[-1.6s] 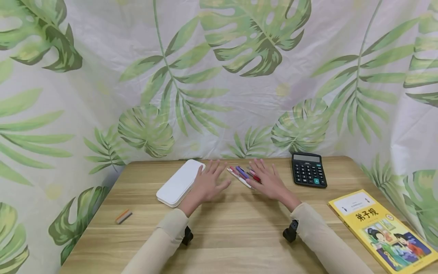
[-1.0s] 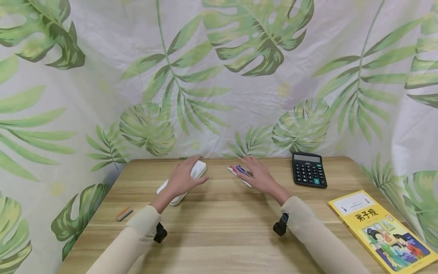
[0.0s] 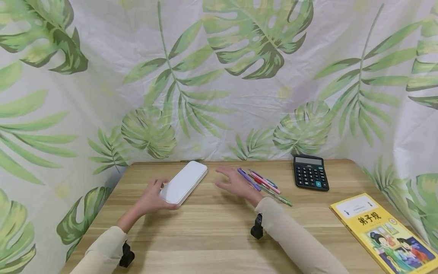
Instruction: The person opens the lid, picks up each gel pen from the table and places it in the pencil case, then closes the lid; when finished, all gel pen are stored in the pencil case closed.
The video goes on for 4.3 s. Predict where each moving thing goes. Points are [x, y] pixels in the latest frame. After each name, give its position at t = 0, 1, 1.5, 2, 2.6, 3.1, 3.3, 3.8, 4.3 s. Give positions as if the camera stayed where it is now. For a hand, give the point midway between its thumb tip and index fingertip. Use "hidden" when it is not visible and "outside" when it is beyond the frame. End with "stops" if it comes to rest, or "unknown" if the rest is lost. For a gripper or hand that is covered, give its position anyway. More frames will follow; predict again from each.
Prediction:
white pencil case: [184, 184] [196, 189] [206, 194] [214, 196] stops
left hand: [167, 192] [174, 196] [183, 199] [190, 199] [194, 197] [192, 196] [190, 196] [190, 197] [187, 195]
right hand: [208, 175] [210, 178] [217, 182] [225, 190] [231, 193] [231, 193] [231, 194] [214, 198] [209, 198]

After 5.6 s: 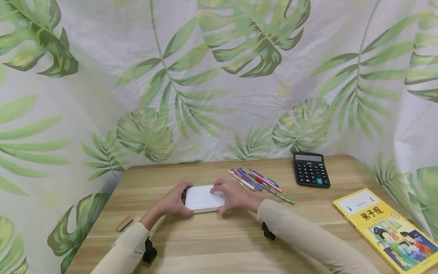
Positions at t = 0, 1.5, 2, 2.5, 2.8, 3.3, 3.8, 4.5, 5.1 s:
white pencil case: [215, 198] [214, 195] [215, 191] stops
right hand: [207, 201] [208, 179] [209, 168] [211, 162] [210, 161] [213, 160] [243, 164] [255, 174] [254, 174]

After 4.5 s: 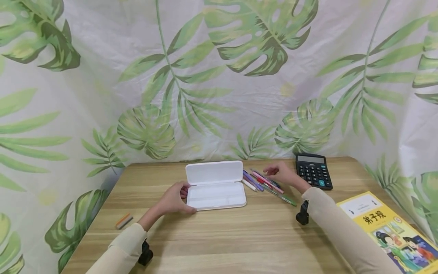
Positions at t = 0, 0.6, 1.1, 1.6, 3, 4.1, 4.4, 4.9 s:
clear gel pen with teal cap: [268, 179] [268, 179] [268, 177] [270, 178] [267, 170] [224, 176] [221, 181] [215, 187]
right hand: [257, 174] [256, 174] [257, 175] [260, 176] [258, 169] [216, 176] [214, 182] [211, 188]

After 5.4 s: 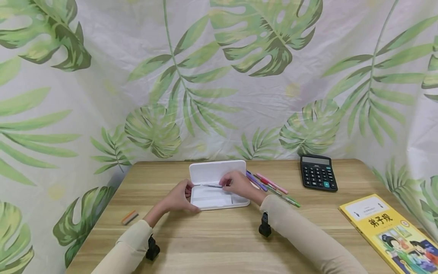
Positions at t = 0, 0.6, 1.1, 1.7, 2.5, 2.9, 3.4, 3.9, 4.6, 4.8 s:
pink gel pen: [273, 183] [273, 183] [273, 183] [273, 183] [273, 182] [273, 182] [274, 181] [273, 180] [266, 181] [259, 181]
right hand: [214, 186] [215, 182] [238, 167] [259, 173] [261, 179] [260, 179] [262, 179] [261, 178] [254, 177] [248, 178]

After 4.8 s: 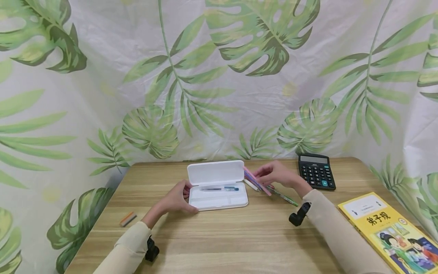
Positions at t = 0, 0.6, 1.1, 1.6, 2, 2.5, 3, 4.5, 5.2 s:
pink gel pen: [257, 181] [234, 180] [222, 181] [218, 182] [219, 186] [220, 190] [220, 194] stops
right hand: [247, 178] [224, 178] [212, 179] [209, 181] [210, 185] [210, 187] [210, 188] [240, 179] [262, 183]

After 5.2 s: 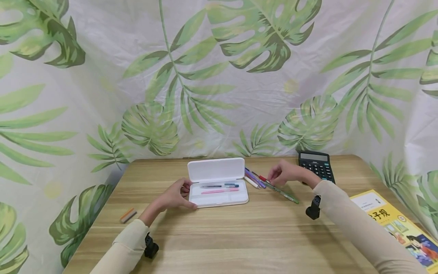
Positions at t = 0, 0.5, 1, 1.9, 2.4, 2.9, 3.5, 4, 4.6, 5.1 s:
green gel pen: [283, 193] [283, 193] [283, 194] [284, 193] [285, 192] [278, 189] [260, 180] [238, 175] [220, 175] [218, 176]
right hand: [262, 181] [266, 186] [266, 189] [270, 189] [271, 188] [265, 185] [250, 178] [229, 173] [211, 173] [208, 175]

